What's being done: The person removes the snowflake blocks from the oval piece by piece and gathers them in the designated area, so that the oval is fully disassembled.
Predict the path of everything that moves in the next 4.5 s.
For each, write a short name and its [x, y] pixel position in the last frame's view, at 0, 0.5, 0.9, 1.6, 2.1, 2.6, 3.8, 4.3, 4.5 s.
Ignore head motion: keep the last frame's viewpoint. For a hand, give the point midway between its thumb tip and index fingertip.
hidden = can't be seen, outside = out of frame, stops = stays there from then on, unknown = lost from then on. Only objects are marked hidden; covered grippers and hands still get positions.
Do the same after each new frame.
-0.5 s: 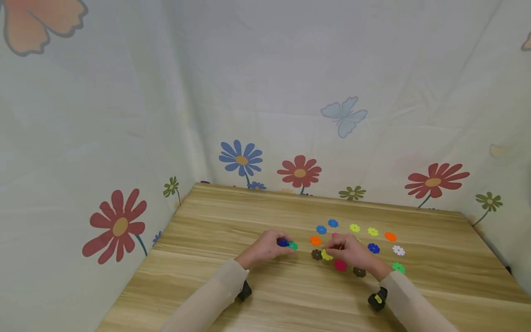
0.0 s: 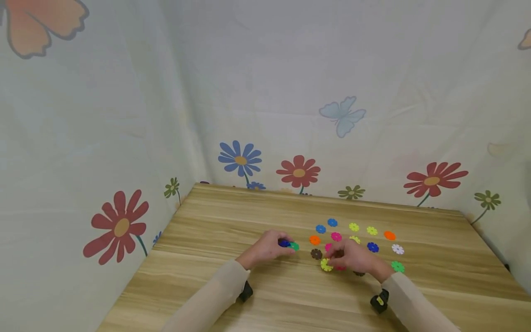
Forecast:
dark blue snowflake block: [285, 243] [285, 243] [287, 242] [288, 243] [289, 243] [290, 243] [296, 248] stops
right hand: [320, 259] [316, 265] [316, 264] [309, 250] [301, 244] [297, 246] stops

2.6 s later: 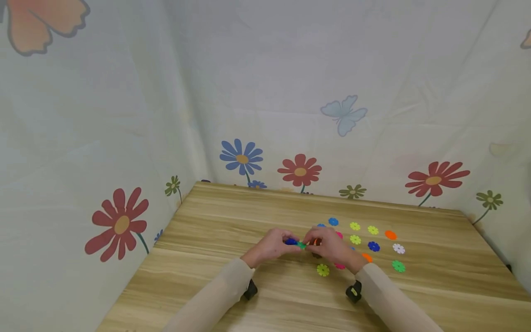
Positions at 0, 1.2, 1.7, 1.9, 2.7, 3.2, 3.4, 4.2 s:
green snowflake block: [301, 245] [305, 244] [304, 244] [304, 243] [310, 243] [304, 235] [302, 234] [297, 233]
dark blue snowflake block: [291, 242] [297, 247] [296, 244] [296, 243] [283, 248] [283, 259] stops
left hand: [296, 243] [290, 244] [292, 241] [292, 239] [280, 245] [279, 256] stops
right hand: [298, 245] [298, 243] [296, 243] [296, 243] [302, 241] [298, 231] [296, 230] [291, 229]

